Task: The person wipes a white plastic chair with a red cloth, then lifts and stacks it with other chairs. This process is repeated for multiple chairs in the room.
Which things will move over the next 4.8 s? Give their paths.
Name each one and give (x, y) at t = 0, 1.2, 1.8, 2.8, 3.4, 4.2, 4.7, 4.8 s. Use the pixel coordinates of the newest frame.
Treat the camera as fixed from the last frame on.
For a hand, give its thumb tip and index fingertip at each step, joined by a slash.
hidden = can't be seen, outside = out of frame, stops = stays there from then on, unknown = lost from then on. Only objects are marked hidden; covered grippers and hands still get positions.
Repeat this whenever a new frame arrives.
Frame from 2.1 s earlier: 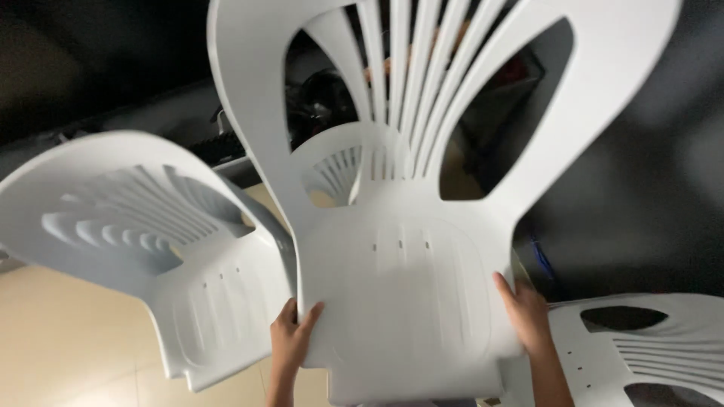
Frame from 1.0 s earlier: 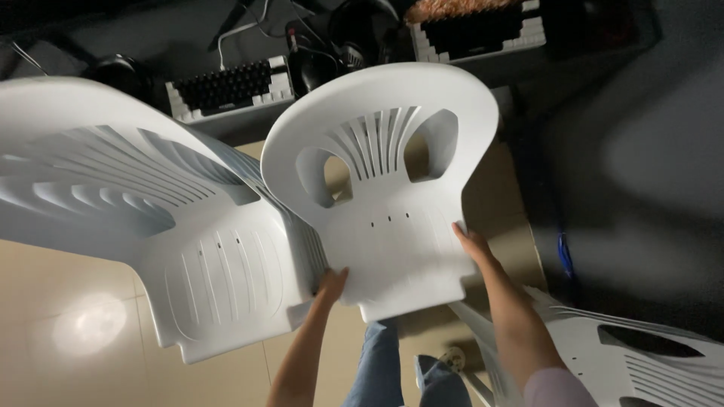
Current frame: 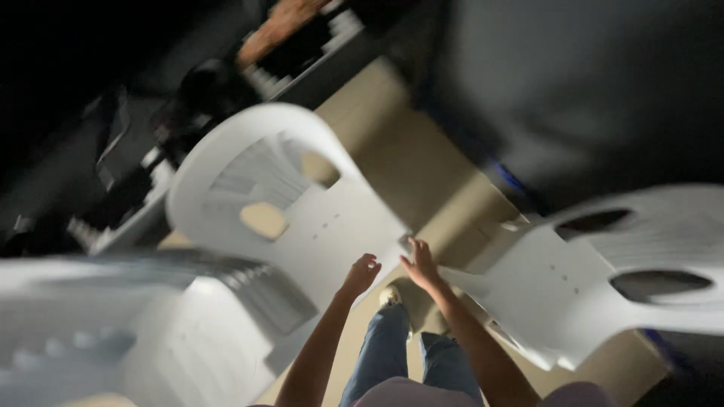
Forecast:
red cloth: hidden outside outside (676, 265) (654, 236) (615, 222) stops
left hand: (379, 264)/(374, 258) outside outside (615, 270)/(615, 241) (602, 257)/(606, 221) (561, 231)/(549, 208) (583, 247)/(578, 224) (584, 243)/(580, 221)
right hand: (400, 256)/(411, 235) outside outside (678, 291)/outside (625, 247)/(636, 222) (582, 234)/(612, 215) (599, 228)/(627, 228) (596, 232)/(620, 231)

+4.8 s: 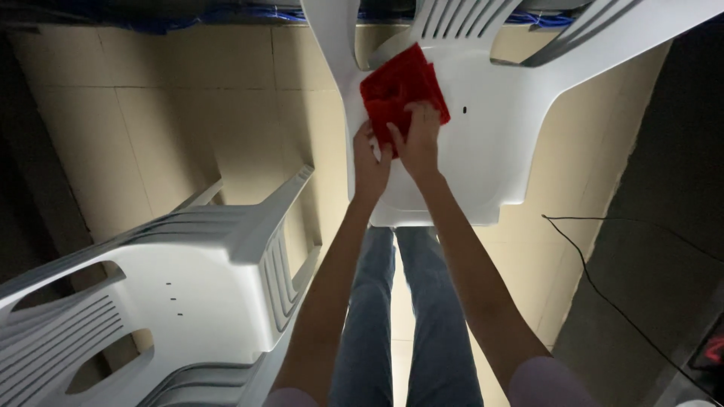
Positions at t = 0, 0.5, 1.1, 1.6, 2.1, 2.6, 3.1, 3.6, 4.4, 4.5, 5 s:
red cloth: (402, 95) (417, 109) (494, 132) (444, 149) (445, 140) (444, 144) (448, 163) (458, 154) (450, 154) stops
left hand: (387, 144)/(368, 120) (413, 156)/(413, 100) (449, 149)/(458, 118) (407, 190)/(418, 175) (422, 156)/(408, 139) (410, 176)/(405, 162) (420, 214)/(416, 201) (432, 216)/(443, 187) (428, 168)/(415, 156) (425, 167)/(411, 155) (426, 200)/(430, 174)
right hand: (389, 125)/(409, 105) (421, 156)/(425, 132) (512, 160)/(525, 138) (469, 200)/(466, 186) (453, 148)/(466, 139) (457, 171)/(462, 162) (463, 224)/(454, 209) (471, 213)/(462, 195) (474, 174)/(487, 163) (472, 171)/(491, 159) (460, 207)/(462, 180)

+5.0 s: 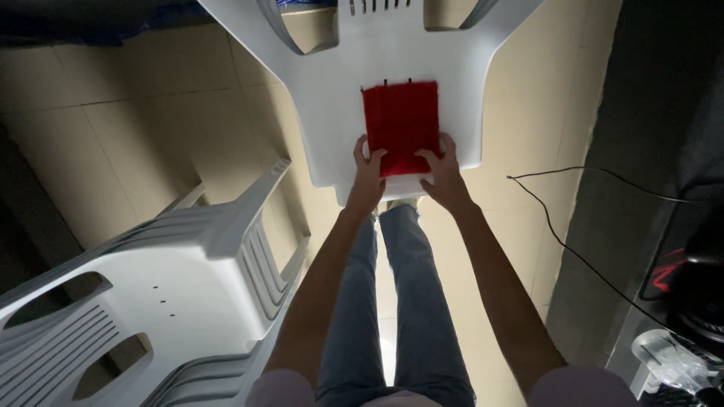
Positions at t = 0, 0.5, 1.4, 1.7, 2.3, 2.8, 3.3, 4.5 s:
red cloth: (402, 127) (392, 103) (356, 60) (319, 144) (395, 82) (448, 109) (423, 161) outside
left hand: (386, 179)/(386, 152) (371, 118)/(354, 95) (309, 156)/(279, 139) (301, 157)/(276, 141) (358, 182)/(332, 164) (403, 164)/(388, 139) (401, 152)/(387, 130) (192, 14)/outside
right hand: (420, 182)/(418, 154) (414, 113)/(424, 75) (351, 85)/(342, 59) (304, 167)/(301, 137) (383, 98)/(379, 75) (447, 123)/(432, 110) (409, 177)/(402, 159) outside

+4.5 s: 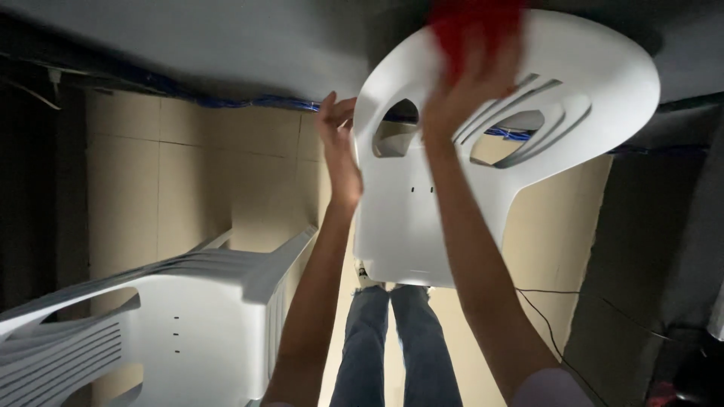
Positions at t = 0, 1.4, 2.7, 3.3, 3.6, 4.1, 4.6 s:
red cloth: (475, 32) (601, 103) (526, 119) (448, 120) (429, 102) (422, 173) (431, 224)
left hand: (348, 128)/(336, 93) (529, 135)/(552, 97) (455, 157)/(439, 128) (405, 150)/(404, 120) (391, 161)/(376, 130) (385, 198)/(374, 172) (404, 238)/(399, 220)
right hand: (441, 55)/(481, 47) (559, 121)/(584, 104) (480, 135)/(480, 121) (440, 140)/(409, 132) (417, 129)/(392, 119) (417, 187)/(400, 173) (421, 228)/(416, 211)

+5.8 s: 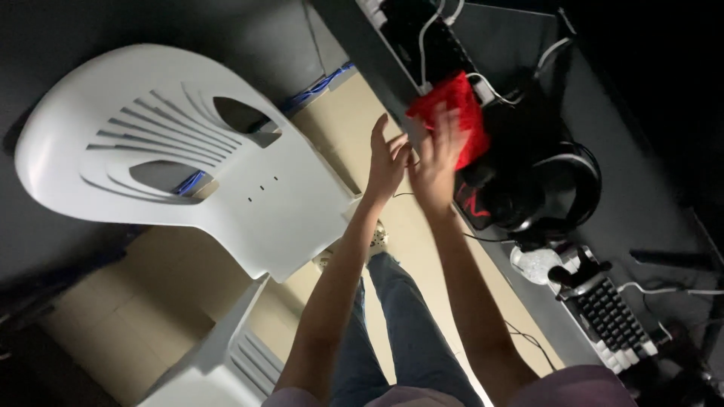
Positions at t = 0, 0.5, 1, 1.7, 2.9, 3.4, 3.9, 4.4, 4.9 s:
white plastic chair: (238, 172) (246, 154) (252, 158) (261, 173) (219, 174) (107, 297) outside outside outside
left hand: (407, 147)/(385, 117) (290, 209)/(274, 202) (265, 242)/(251, 246) (271, 252)/(268, 261) (244, 257)/(232, 262) (188, 362)/(178, 360) outside outside outside
right hand: (409, 149)/(422, 124) (329, 180)/(337, 152) (329, 175)/(349, 160) (339, 187)/(355, 186) (313, 191)/(329, 180) (274, 258)/(298, 240) (189, 406)/(212, 371) outside outside

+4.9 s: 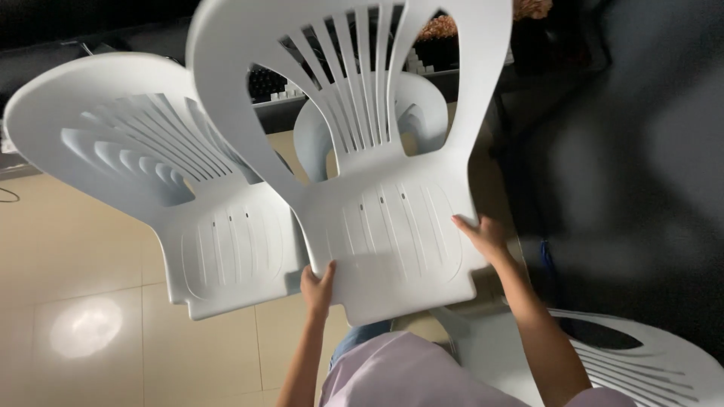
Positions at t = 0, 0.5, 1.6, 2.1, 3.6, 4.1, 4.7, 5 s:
white plastic chair: (371, 170) (387, 160) (420, 282) stops
left hand: (333, 262)/(324, 269) (352, 231)/(337, 241) (530, 340)/(536, 320) outside outside outside (652, 346)/(662, 318) (621, 332)/(635, 310)
right hand: (454, 221)/(467, 224) (447, 205)/(463, 216) (584, 350)/(603, 342) outside outside outside (683, 322)/(715, 312) (711, 341)/outside

